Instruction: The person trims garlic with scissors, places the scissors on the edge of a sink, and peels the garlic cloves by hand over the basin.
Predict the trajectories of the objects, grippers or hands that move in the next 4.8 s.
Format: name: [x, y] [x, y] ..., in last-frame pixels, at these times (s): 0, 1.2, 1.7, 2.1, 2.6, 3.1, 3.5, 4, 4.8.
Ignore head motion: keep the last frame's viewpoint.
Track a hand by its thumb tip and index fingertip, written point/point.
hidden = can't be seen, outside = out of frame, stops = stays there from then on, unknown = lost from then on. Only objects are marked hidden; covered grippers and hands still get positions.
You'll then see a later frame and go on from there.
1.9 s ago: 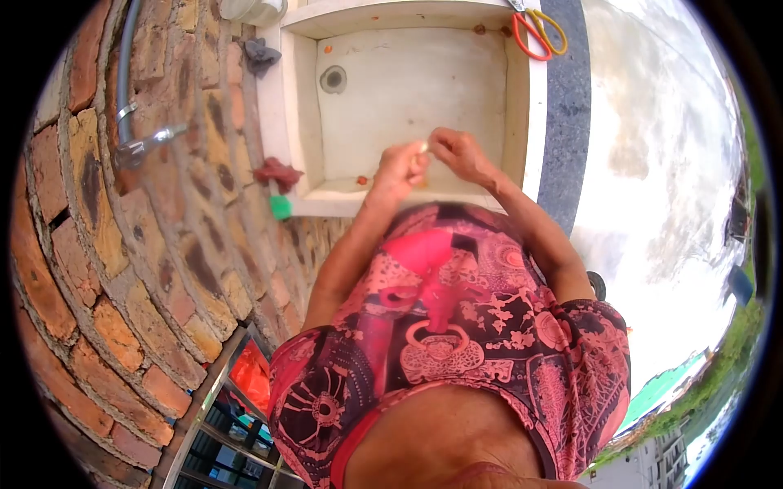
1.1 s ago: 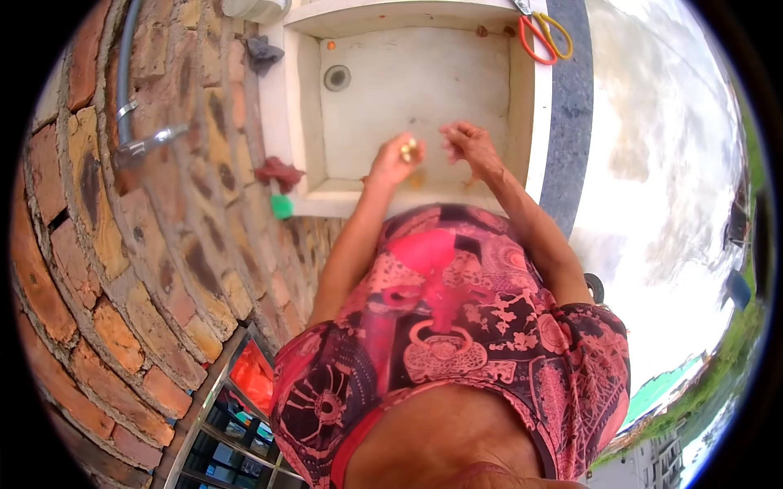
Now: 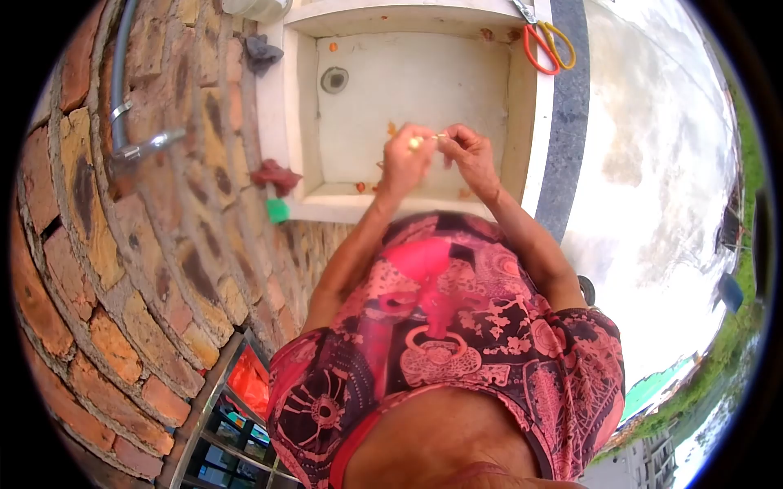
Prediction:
handful of peeled garlic cloves: [415, 143] [414, 143] [407, 150] [404, 148] [403, 149] [401, 147] [405, 148] [406, 146] [399, 170]
left hand: [434, 142]/[432, 140] [432, 143]/[434, 138] [427, 148]/[423, 146] [425, 142]/[424, 145] [422, 147]/[423, 144] [422, 146]/[421, 142] [424, 147]/[425, 143] [424, 147]/[429, 141] [400, 146]/[409, 151]
right hand: [441, 138]/[441, 142] [437, 138]/[441, 146] [443, 147]/[439, 139] [436, 146]/[438, 144] [439, 141]/[437, 143] [443, 141]/[445, 141] [435, 148]/[434, 151] [437, 147]/[438, 153] [488, 45]/[507, 33]

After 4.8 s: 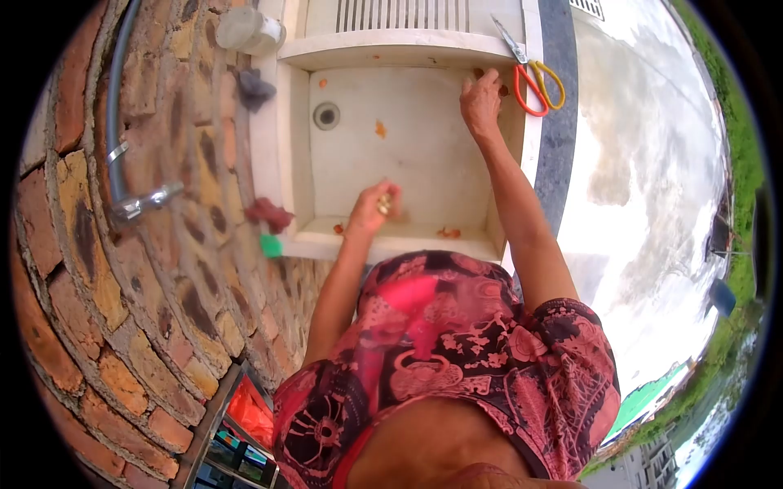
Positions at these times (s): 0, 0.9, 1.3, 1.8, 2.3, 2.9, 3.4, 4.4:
handful of peeled garlic cloves: [384, 204] hidden hidden [398, 186] hidden hidden [388, 182] [392, 195]
garlic clove with brownish skin: [478, 73] hidden hidden hidden hidden hidden [420, 183] [405, 188]
left hand: [384, 181]/[394, 186] [412, 174]/[409, 178] [411, 175]/[406, 183] [418, 182]/[410, 189] [410, 182]/[412, 187] [405, 179]/[403, 184] [405, 172]/[398, 174] [399, 173]/[398, 177]
right hand: [468, 80]/[487, 66] [417, 169]/[417, 171] [417, 181]/[418, 184] [414, 186]/[418, 182] [426, 171]/[419, 174] [414, 184]/[416, 192] [422, 172]/[425, 181] [429, 179]/[432, 174]

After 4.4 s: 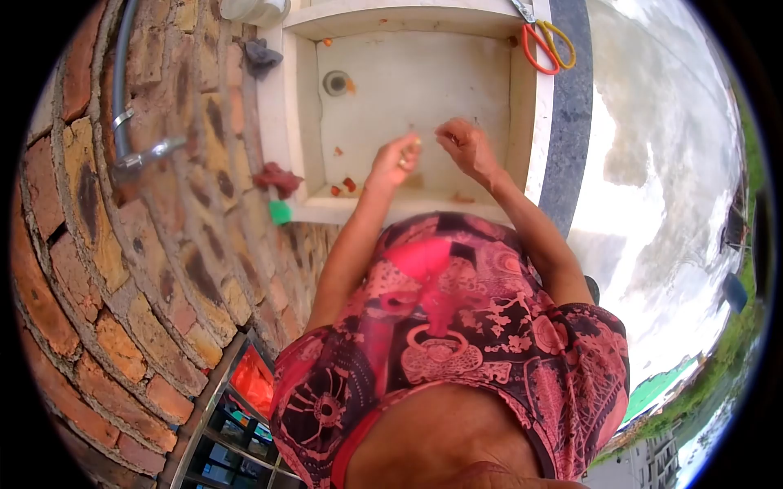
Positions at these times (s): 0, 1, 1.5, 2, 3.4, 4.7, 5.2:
handful of peeled garlic cloves: [405, 158] [404, 151] [403, 147] [404, 146] [409, 145] [406, 141] [398, 144]
right hand: [442, 138]/[446, 134] [448, 137]/[447, 135] [433, 146]/[436, 150] [435, 144]/[437, 148] [439, 140]/[439, 146] [432, 137]/[433, 144] [451, 129]/[460, 131]

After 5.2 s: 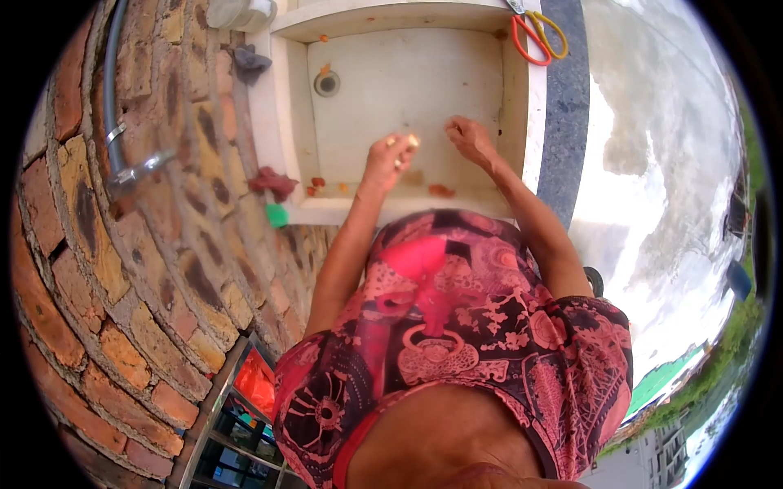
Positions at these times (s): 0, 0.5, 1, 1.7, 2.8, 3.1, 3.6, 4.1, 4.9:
garlic clove with brownish skin: [412, 141] [409, 140] [410, 139] [415, 132] [412, 140] [414, 143] [417, 149] [420, 154] [412, 153]
right hand: [448, 128]/[457, 130] [423, 137]/[425, 145] [414, 144]/[421, 148] [421, 133]/[426, 138] [423, 139]/[424, 138] [420, 147]/[426, 145] [420, 150]/[425, 150] [442, 138]/[447, 139] [424, 150]/[428, 148]

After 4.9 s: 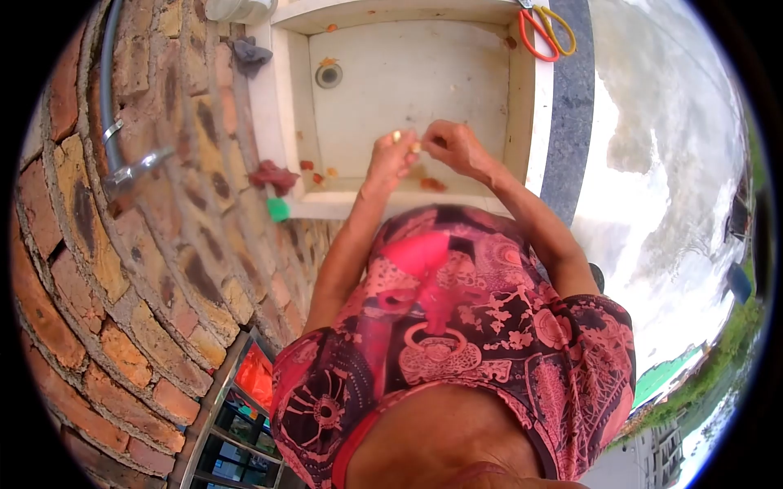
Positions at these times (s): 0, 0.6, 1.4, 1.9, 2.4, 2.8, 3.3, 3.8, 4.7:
handful of peeled garlic cloves: [398, 138] [396, 138] [398, 130] hidden hidden hidden [408, 163] [406, 159] [362, 170]
garlic clove with brownish skin: [416, 148] [414, 137] [420, 138] [423, 139] [428, 134] [421, 132] [425, 137] [416, 133] hidden
left hand: [412, 130]/[415, 142] [406, 127]/[412, 136] [411, 129]/[414, 138] [418, 127]/[421, 137] [424, 134]/[424, 137] [416, 134]/[417, 136] [419, 139]/[424, 133] [412, 133]/[418, 128] [357, 143]/[362, 162]
right hand: [428, 145]/[432, 143] [428, 136]/[430, 140] [422, 140]/[425, 137] [428, 142]/[434, 142] [436, 133]/[437, 136] [434, 135]/[437, 136] [433, 136]/[436, 142] [450, 126]/[451, 130] [421, 113]/[415, 102]

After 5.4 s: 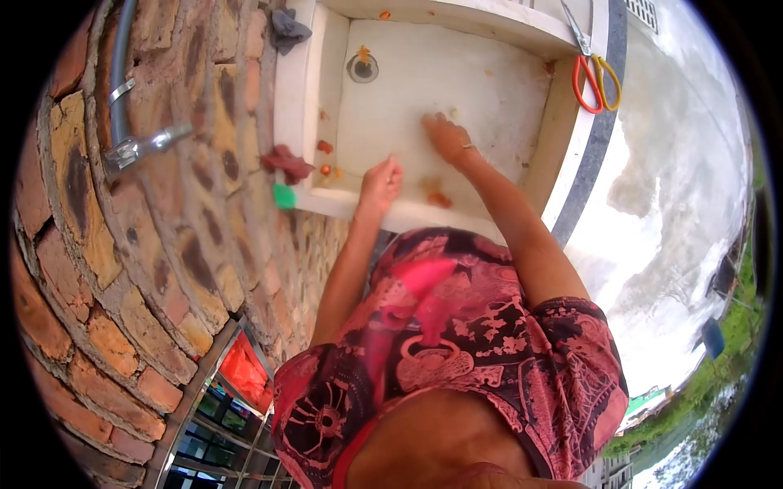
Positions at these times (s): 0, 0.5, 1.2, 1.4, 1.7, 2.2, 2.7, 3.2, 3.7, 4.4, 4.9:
handful of peeled garlic cloves: hidden hidden [423, 176] [426, 177] [437, 174] [421, 182] [403, 186] [427, 180] [423, 184] [418, 189] [420, 197]
garlic clove with reddish skin: [549, 67] [549, 67] [549, 67] [549, 67] [549, 67] [520, 85] [487, 106] [451, 130] [447, 162] [434, 167] hidden
left hand: [392, 158]/[396, 168] [394, 163]/[399, 177] [422, 147]/[433, 160] [426, 147]/[439, 166] [434, 139]/[446, 154] [430, 150]/[434, 170] [408, 156]/[413, 179] [437, 154]/[440, 152] [442, 174]/[436, 170] [424, 158]/[431, 170] [431, 164]/[435, 175]
right hand: [433, 134]/[431, 124] [454, 130]/[460, 120] [444, 174]/[443, 167] [470, 160]/[467, 150] [467, 156]/[467, 135] [519, 82]/[524, 69] [486, 83]/[488, 74] [459, 132]/[461, 125] [457, 154]/[457, 159] [482, 143]/[485, 137] [456, 180]/[456, 176]

